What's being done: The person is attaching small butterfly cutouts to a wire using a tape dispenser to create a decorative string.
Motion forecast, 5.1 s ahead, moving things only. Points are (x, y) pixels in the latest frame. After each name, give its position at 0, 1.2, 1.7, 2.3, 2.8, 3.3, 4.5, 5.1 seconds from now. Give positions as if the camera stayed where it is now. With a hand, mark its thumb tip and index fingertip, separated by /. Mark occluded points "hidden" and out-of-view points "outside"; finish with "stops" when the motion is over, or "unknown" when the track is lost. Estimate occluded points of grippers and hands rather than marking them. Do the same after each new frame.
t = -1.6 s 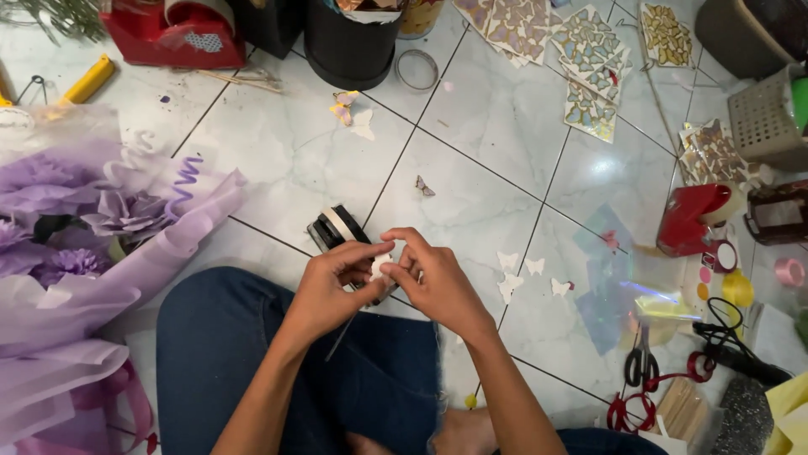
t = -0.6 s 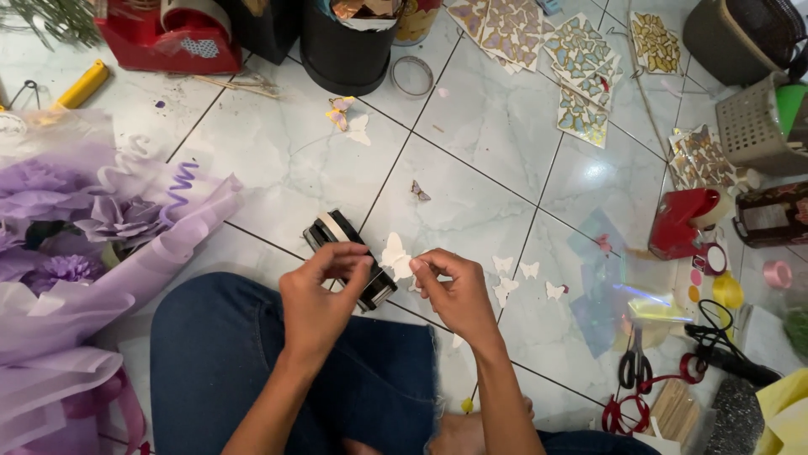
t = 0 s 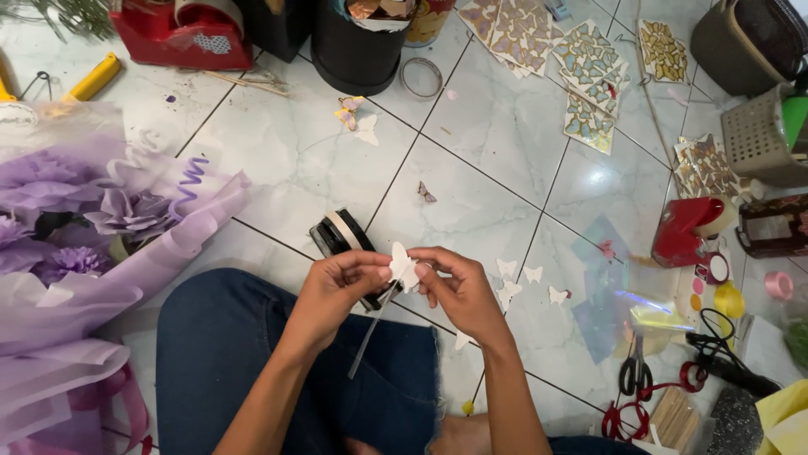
white butterfly cutout on wire: (403, 267) (382, 252) (365, 147) stops
purple and white butterfly cutout on wire: (506, 268) (506, 268) (506, 268) (506, 268) (506, 268) (398, 262) (380, 258) (398, 275)
left hand: (391, 273)/(394, 258) (371, 253)/(372, 245) (320, 233)/(295, 202) (333, 239)/(312, 208) (344, 238)/(324, 209) (400, 275)/(404, 250) (388, 282)/(378, 252) (402, 299)/(400, 264)
right hand: (421, 269)/(406, 259) (393, 256)/(387, 240) (385, 164)/(397, 154) (524, 302)/(525, 301) (529, 301)/(524, 302) (440, 316)/(444, 318) (391, 303)/(391, 299) (417, 285)/(403, 254)

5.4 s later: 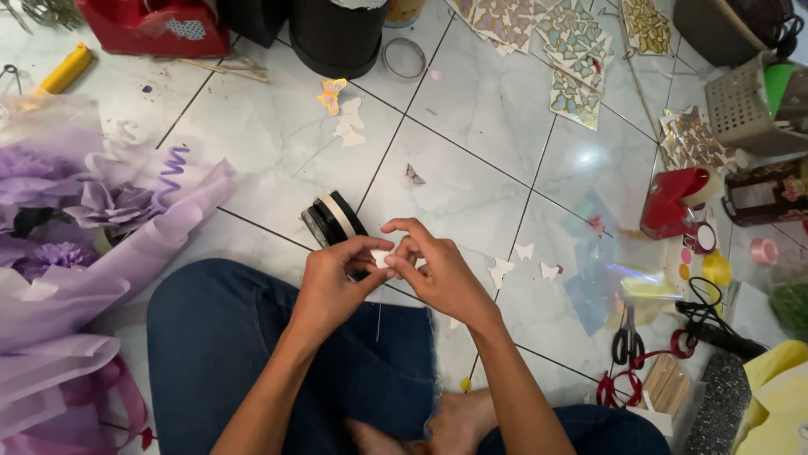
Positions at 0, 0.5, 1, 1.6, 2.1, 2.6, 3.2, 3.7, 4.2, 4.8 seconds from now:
purple and white butterfly cutout on wire: (380, 258) (393, 262) (393, 265) (363, 143) (349, 142) stops
small white butterfly cutout on wire: (524, 252) (524, 252) (524, 252) (524, 252) (507, 244) (488, 236) (349, 228) (349, 231) (379, 246) (381, 254)
left hand: (395, 276)/(393, 243) (387, 270)/(390, 236) (394, 268)/(392, 258) (285, 213)/(297, 208) (293, 216)/(303, 211) (359, 236)/(354, 208) (335, 236)/(344, 215) (339, 239)/(341, 218) (369, 254)/(378, 233) (386, 262)/(395, 241)
right hand: (388, 261)/(381, 230) (394, 260)/(393, 270) (402, 270)/(399, 271) (358, 137)/(371, 116) (516, 249)/(522, 237) (492, 252)/(498, 250) (384, 277)/(384, 255) (386, 290)/(386, 292) (417, 268)/(410, 258) (390, 253)/(392, 232)

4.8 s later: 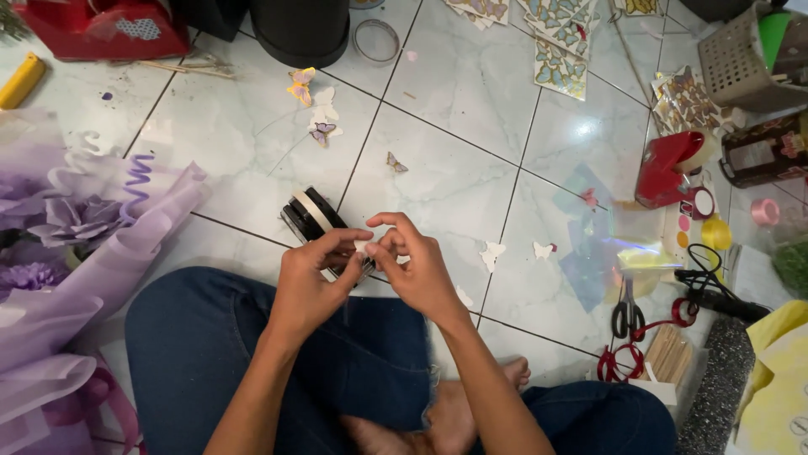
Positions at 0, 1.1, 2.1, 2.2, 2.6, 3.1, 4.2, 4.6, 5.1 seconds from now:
small white butterfly cutout on wire: (364, 248) (324, 108) stops
small white butterfly cutout on wire: (543, 250) (543, 250) (362, 244) (356, 243) (370, 235) (340, 233) (358, 242) (365, 248) (438, 349)
left hand: (364, 257)/(372, 234) (302, 218)/(252, 191) (364, 256)/(366, 232) (355, 249)/(363, 225) (364, 248)/(365, 232) (325, 239)/(334, 225) (346, 246)/(356, 228) (356, 251)/(361, 230) (447, 382)/(446, 366)
right hand: (369, 247)/(369, 225) (353, 111)/(365, 101) (400, 260)/(405, 263) (396, 259)/(403, 263) (375, 265)/(383, 269) (364, 267)/(360, 251) (361, 245)/(356, 219) (365, 252)/(368, 242) (488, 383)/(482, 383)

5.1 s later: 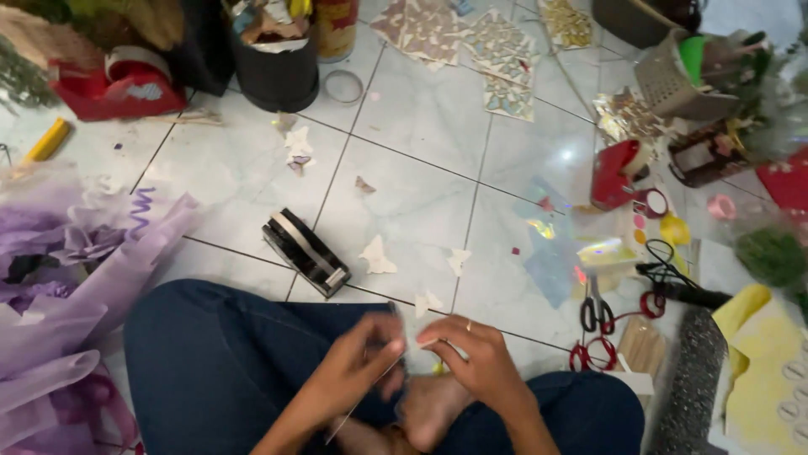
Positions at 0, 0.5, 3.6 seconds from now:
small white butterfly cutout on wire: (412, 345) (503, 444) hidden
left hand: (397, 348)/(399, 338) outside/(406, 446) (314, 396)/(330, 381)
right hand: (427, 341)/(422, 342) (498, 442)/(492, 438) (472, 336)/(465, 335)

